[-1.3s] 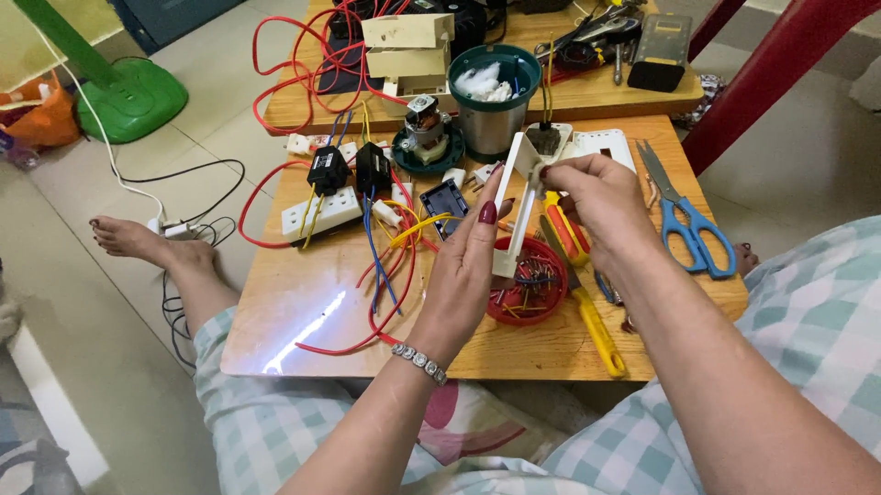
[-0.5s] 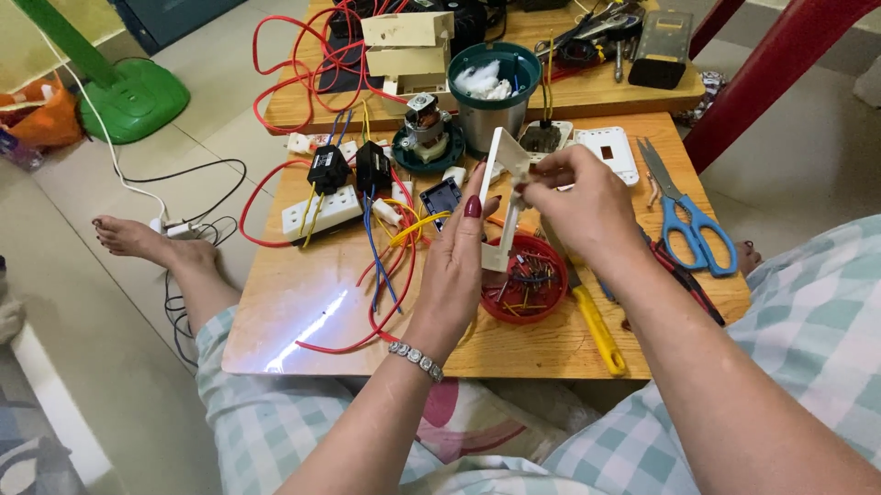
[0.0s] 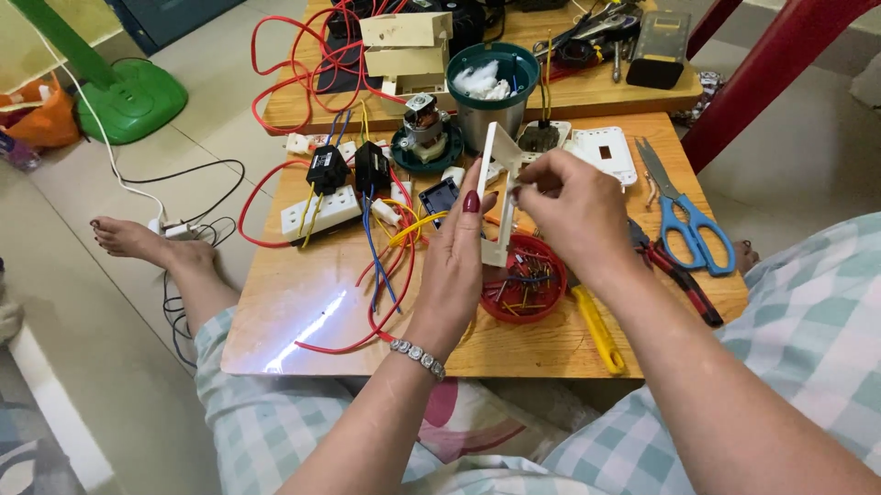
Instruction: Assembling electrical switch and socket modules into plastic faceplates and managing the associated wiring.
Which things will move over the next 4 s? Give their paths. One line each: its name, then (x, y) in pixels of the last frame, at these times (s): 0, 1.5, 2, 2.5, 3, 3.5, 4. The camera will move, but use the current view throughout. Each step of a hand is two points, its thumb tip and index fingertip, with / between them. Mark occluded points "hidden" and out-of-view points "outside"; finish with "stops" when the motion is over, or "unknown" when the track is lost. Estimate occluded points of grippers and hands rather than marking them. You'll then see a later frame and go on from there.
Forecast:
white rectangular plastic mounting frame: (498, 195) (476, 197) (515, 180) (520, 231) (527, 210) (524, 241) (513, 259)
small cotton wad: (516, 187) (511, 208) (497, 208) (518, 171) (542, 151) (522, 171) (494, 186)
left hand: (472, 193)/(478, 153) (450, 221)/(437, 186) (512, 229)/(495, 206) (508, 242)/(505, 228) (509, 236)/(509, 223) (499, 229)/(499, 219) (504, 243)/(502, 223)
right hand: (527, 192)/(523, 180) (507, 192)/(499, 190) (495, 197)/(495, 193) (531, 180)/(522, 168) (551, 162)/(553, 149) (525, 180)/(519, 167) (511, 194)/(501, 184)

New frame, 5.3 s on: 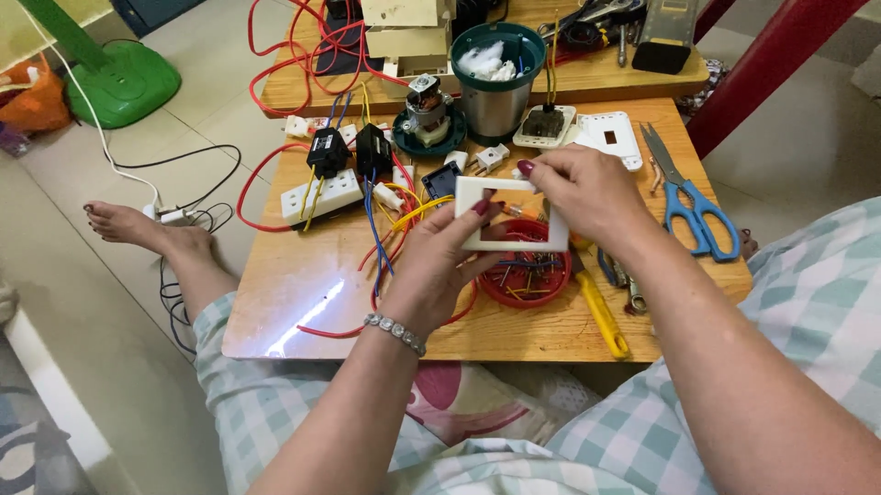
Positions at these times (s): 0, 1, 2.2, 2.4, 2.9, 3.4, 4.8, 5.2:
white rectangular plastic mounting frame: (512, 214) (476, 182) (392, 166) (399, 172) (391, 198) stops
white switch faceplate with small cutout: (578, 143) (578, 143) (578, 143) (578, 134) (590, 149) (470, 171) (445, 174) (439, 171)
small cotton wad: (523, 172) (543, 161) (599, 166) (605, 169) (623, 160) (527, 185) (496, 184) (486, 194)
left hand: (486, 206)/(486, 201) (448, 184)/(445, 171) (400, 198)/(418, 164) (410, 226)/(428, 180) (464, 228)/(482, 184) (472, 196)/(475, 188) (453, 190)/(446, 183) (453, 191)/(443, 185)
right hand: (535, 172)/(528, 179) (536, 165)/(526, 152) (606, 156)/(630, 157) (610, 156)/(626, 160) (637, 139)/(636, 150) (525, 166)/(523, 163) (511, 187)/(499, 174) (502, 189)/(491, 182)

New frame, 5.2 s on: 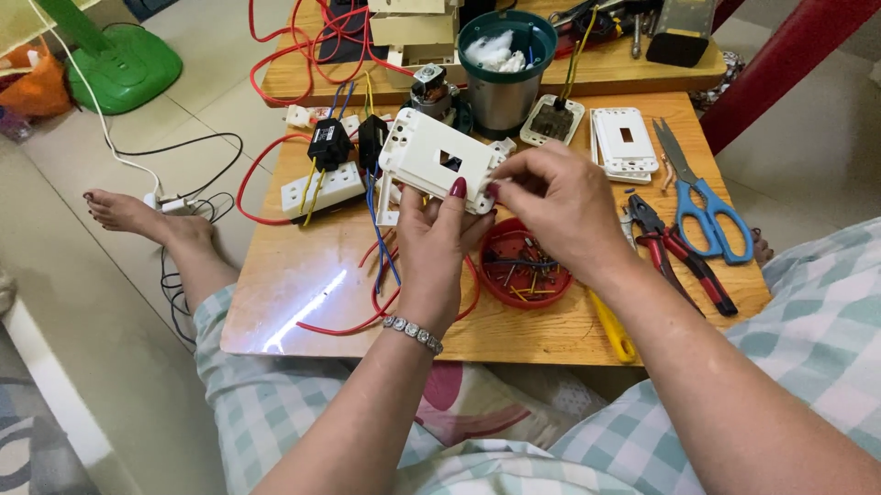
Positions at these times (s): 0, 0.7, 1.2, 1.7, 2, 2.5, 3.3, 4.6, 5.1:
white switch faceplate with small cutout: (443, 161) (446, 161) (455, 160) (453, 162) (469, 176) (508, 197) (525, 218) (514, 205) (536, 228)
small cotton wad: (491, 186) (511, 147) (515, 156) (512, 158) (503, 159) (521, 143) (518, 150) hidden (522, 159)
left hand: (458, 182)/(447, 176) (459, 184)/(447, 175) (467, 184)/(437, 160) (473, 183)/(441, 159) (485, 193)/(457, 171) (519, 218)/(500, 194) (534, 240)/(517, 206) (525, 227)/(509, 201) (504, 204)/(493, 200)
right hand: (508, 181)/(497, 174) (530, 156)/(527, 141) (530, 168)/(522, 155) (519, 168)/(511, 151) (515, 171)/(505, 157) (529, 154)/(520, 144) (534, 156)/(526, 146) (534, 148)/(523, 146) (528, 176)/(521, 174)

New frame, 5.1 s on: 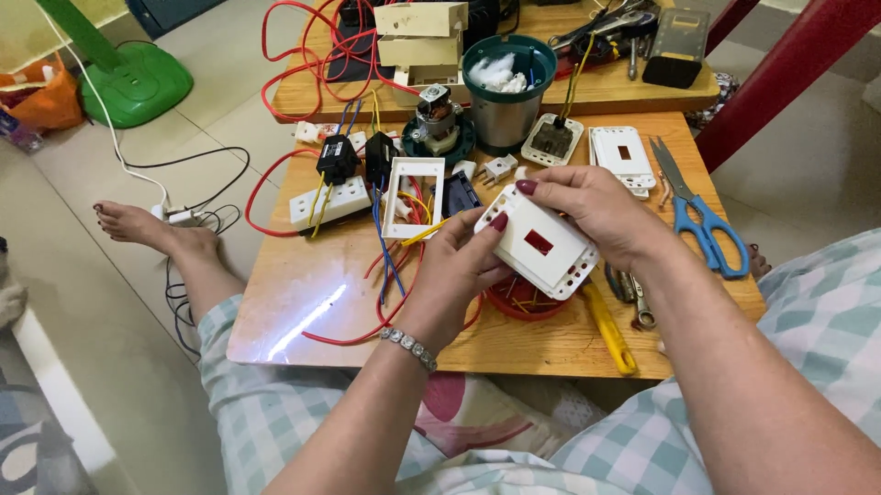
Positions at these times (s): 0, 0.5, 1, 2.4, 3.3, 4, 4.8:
white switch faceplate with small cutout: (537, 242) (524, 256) (526, 257) (530, 258) (497, 251) (495, 240) (513, 256)
small cotton wad: (523, 175) (501, 186) (499, 200) (526, 196) (476, 211) (484, 193) (486, 192)
left hand: (505, 218)/(494, 214) (506, 243)/(495, 234) (510, 246)/(500, 232) (509, 256)/(508, 245) (505, 247)/(496, 226) (499, 240)/(490, 218) (517, 245)/(511, 217)
right hand: (529, 191)/(522, 189) (508, 207)/(504, 187) (508, 216)/(505, 206) (526, 211)/(526, 201) (494, 215)/(493, 207) (499, 196)/(492, 194) (497, 204)/(491, 184)

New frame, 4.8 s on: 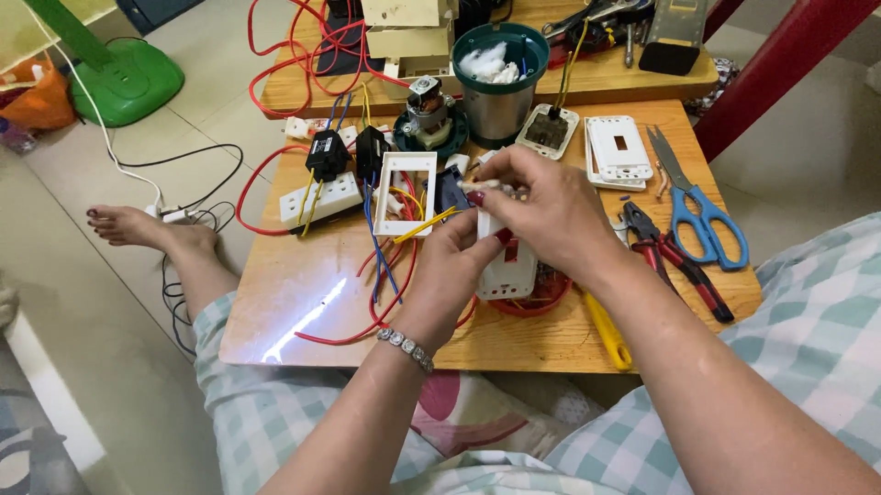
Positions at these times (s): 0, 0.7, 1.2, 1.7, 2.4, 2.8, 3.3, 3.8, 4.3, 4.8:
white switch faceplate with small cutout: (507, 252) (499, 235) (504, 232) (502, 236) (496, 231) stops
small cotton wad: (476, 187) (499, 166) (488, 172) (472, 176) (479, 175) (509, 156) (478, 178) (494, 171) (482, 185) (497, 172)
left hand: (510, 241)/(504, 212) (493, 226)/(485, 199) (496, 219)/(489, 193) (494, 223)/(487, 194) (498, 221)/(484, 189) (492, 214)/(480, 186) (492, 216)/(480, 186) (495, 221)/(481, 188) stops
right hand: (488, 200)/(482, 179) (515, 174)/(510, 167) (509, 178)/(500, 171) (491, 184)/(483, 178) (492, 182)/(491, 180) (531, 157)/(526, 153) (492, 180)/(492, 176) (505, 178)/(508, 177) (494, 183)/(492, 185) (515, 174)/(509, 178)

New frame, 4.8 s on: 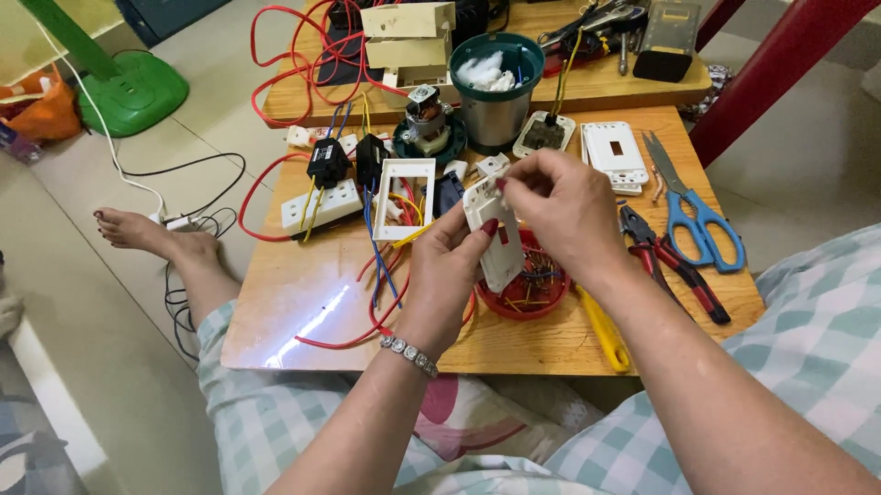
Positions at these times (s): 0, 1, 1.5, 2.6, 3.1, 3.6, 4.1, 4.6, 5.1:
white switch faceplate with small cutout: (494, 234) (490, 225) (488, 215) (481, 222) (486, 221) (475, 219) (486, 219) stops
small cotton wad: (496, 179) (505, 185) (524, 169) (501, 169) (510, 171) (499, 172) (515, 167) (503, 170) (515, 167)
left hand: (491, 230)/(479, 199) (480, 227)/(474, 214) (478, 218)/(474, 207) (486, 214)/(479, 212) (494, 210)/(483, 205) (484, 206)/(476, 203) (491, 211)/(479, 204) stops
right hand: (513, 181)/(507, 185) (521, 198)/(516, 191) (534, 180)/(529, 174) (516, 187)/(509, 171) (523, 180)/(525, 172) (519, 193)/(505, 177) (534, 175)/(530, 163) (519, 182)/(511, 166) (529, 172)/(530, 161)

